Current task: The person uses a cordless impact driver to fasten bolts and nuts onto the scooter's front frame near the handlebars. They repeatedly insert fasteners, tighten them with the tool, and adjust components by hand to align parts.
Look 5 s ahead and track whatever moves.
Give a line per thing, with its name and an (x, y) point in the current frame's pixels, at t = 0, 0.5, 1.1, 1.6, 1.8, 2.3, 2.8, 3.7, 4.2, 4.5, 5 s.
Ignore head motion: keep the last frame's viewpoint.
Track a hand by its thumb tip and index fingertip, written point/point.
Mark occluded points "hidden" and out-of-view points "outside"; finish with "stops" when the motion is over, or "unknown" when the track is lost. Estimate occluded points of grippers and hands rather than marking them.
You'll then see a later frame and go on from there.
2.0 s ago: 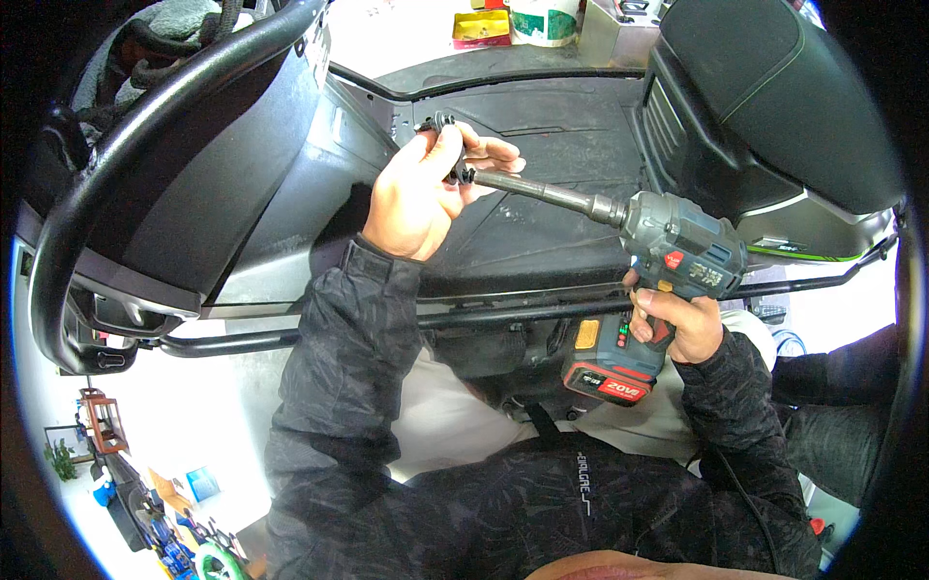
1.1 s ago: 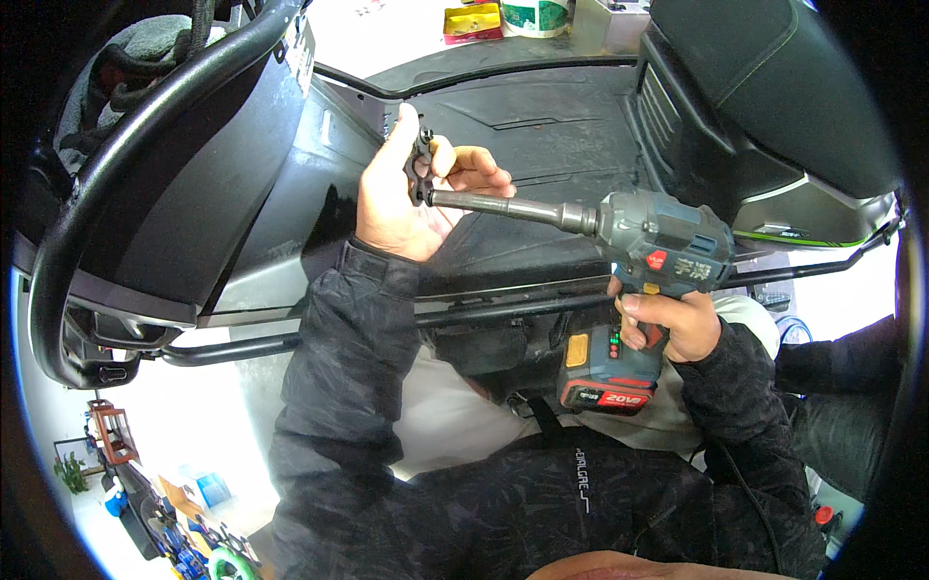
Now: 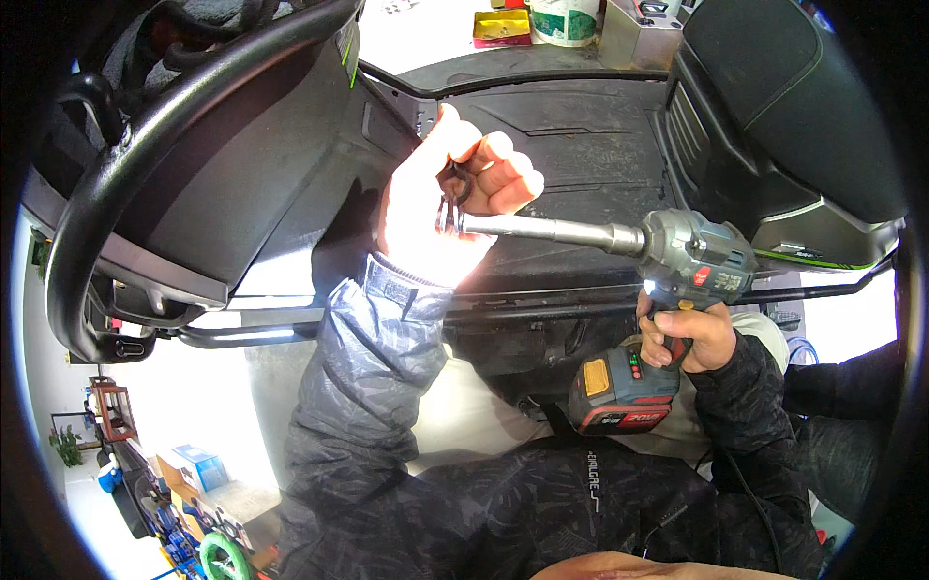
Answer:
cordless impact driver with socket extension: (685, 283) (688, 286) (696, 271) (706, 262) (709, 271) (713, 277) (715, 276) (710, 281) (721, 281) stops
black metal tube clamp: (454, 188) (457, 190) (478, 176) (500, 180) (511, 189) (517, 183) (524, 183) (525, 193) (531, 185) (532, 189) (530, 195)
left hand: (438, 112)/(472, 144) (448, 116)/(469, 152) (443, 124)/(486, 162) (522, 183)/(532, 183) (554, 209)/(542, 209) (551, 204)/(542, 208) (562, 205)/(553, 210) (561, 212)/(553, 219) (570, 205)/(557, 206) (569, 207)/(555, 208) (560, 212)/(551, 211)
right hand: (664, 322)/(644, 311) (660, 326)/(644, 309) (669, 303)/(649, 288) (692, 291)/(668, 283) (688, 299)/(668, 289) (684, 303)/(672, 285) (683, 305)/(671, 288) (681, 305)/(672, 280) (693, 304)/(681, 283) (697, 303)/(686, 285) (705, 297)/(683, 288)

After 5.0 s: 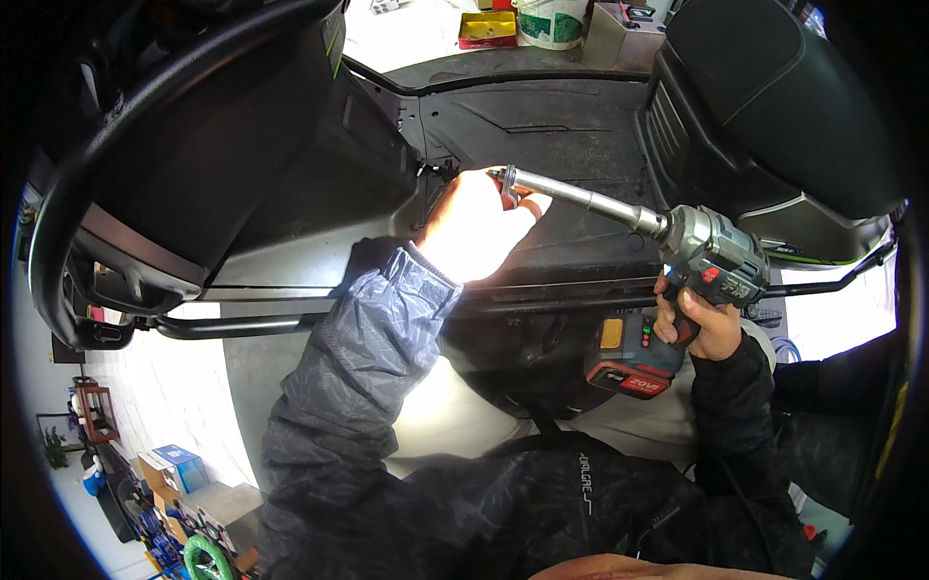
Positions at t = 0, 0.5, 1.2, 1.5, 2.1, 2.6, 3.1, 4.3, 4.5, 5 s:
cordless impact driver with socket extension: (703, 275) (708, 275) (703, 268) (700, 263) (694, 259) (685, 254) (685, 247) (673, 275) (669, 269) (634, 276)
black metal tube clamp: (508, 188) (512, 193) (510, 190) (498, 181) (490, 194) (486, 189) (493, 173) (501, 169) (499, 164) (471, 257)
left hand: (538, 205)/(529, 204) (535, 216)/(541, 205) (553, 213)/(541, 208) (523, 178)/(534, 185) (472, 139)/(518, 172) (515, 167)/(531, 173) (526, 169)/(524, 182) (480, 123)/(502, 156) (480, 123)/(500, 162) (470, 106)/(482, 144)
right hand: (684, 289)/(662, 281) (695, 288)/(666, 288) (696, 273)/(667, 287) (695, 263)/(662, 278) (691, 261)/(659, 276) (682, 253)/(654, 270) (678, 241)/(658, 260) (663, 276)/(639, 297) (664, 269)/(637, 299) (630, 280)/(605, 308)

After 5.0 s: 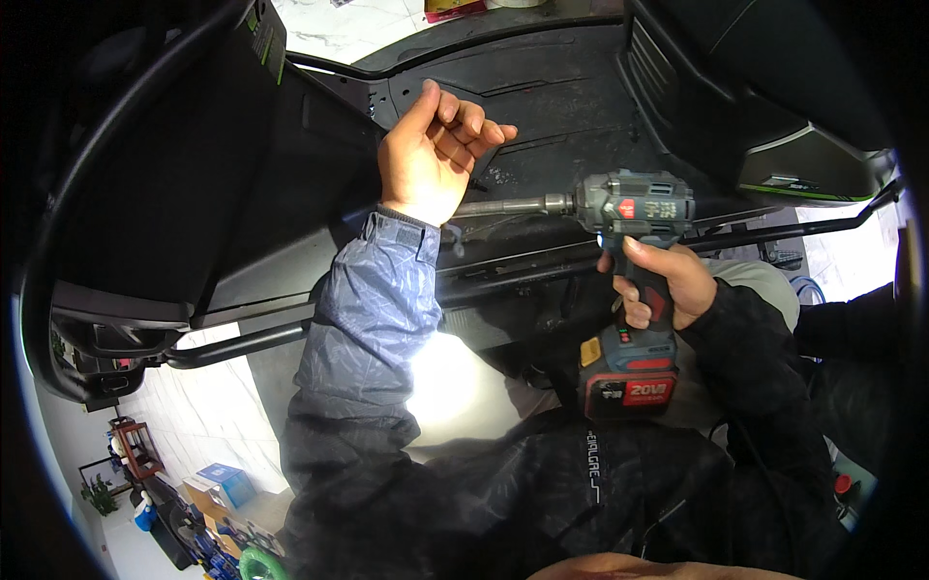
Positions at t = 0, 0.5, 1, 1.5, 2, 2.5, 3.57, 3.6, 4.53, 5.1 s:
cordless impact driver with socket extension: (636, 232) (650, 222) (678, 203) (653, 130) (602, 118) (620, 127) (669, 202) (669, 203) (671, 200) (662, 185)
black metal tube clamp: (453, 238) (457, 235) (468, 269) (477, 210) (402, 179) (380, 196) (433, 155) (434, 155) (436, 160) (461, 136)
left hand: (424, 79)/(444, 117) (470, 177)/(444, 179) (462, 255)/(466, 233) (466, 202)/(463, 191) (407, 178)/(428, 148) (329, 141)/(411, 138) (392, 107)/(478, 135) (395, 106)/(480, 137) (419, 104)/(489, 137) (469, 94)/(504, 114)
right hand: (632, 237)/(609, 270) (642, 220)/(620, 245) (671, 200)/(644, 223) (639, 123)/(629, 154) (590, 111)/(591, 142) (604, 122)/(613, 158) (672, 209)/(641, 228) (672, 207)/(641, 228) (672, 200)/(643, 233) (660, 177)/(641, 212)

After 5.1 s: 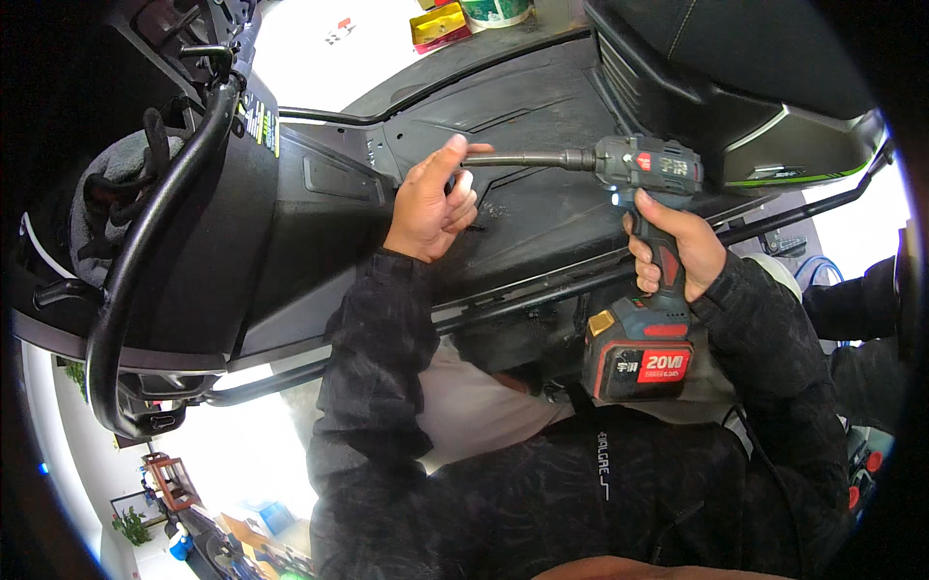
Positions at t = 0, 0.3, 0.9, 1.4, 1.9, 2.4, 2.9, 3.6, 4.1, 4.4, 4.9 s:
cordless impact driver with socket extension: (649, 197) (647, 192) (600, 146) (578, 151) (579, 132) stops
black metal tube clamp: (451, 180) (451, 167) (432, 162) (409, 205) (472, 300) (469, 257) (491, 203) (494, 204) (489, 194) (487, 193) (406, 161)
left hand: (454, 139)/(490, 151) (461, 141)/(493, 148) (450, 144)/(448, 173) (372, 173)/(426, 173) (433, 258)/(477, 230) (474, 295)/(464, 249) (493, 228)/(507, 212) (486, 216)/(508, 207) (482, 208)/(502, 194) (483, 209)/(502, 194) (425, 178)/(429, 163)
right hand: (643, 192)/(629, 228) (635, 188)/(624, 222) (580, 145)/(592, 176) (549, 164)/(574, 141) (477, 315)/(461, 277) (475, 272)/(466, 244) (501, 208)/(478, 174) (501, 203)/(477, 168) (502, 193)/(485, 159) (500, 195)/(483, 162) (443, 152)/(436, 123)

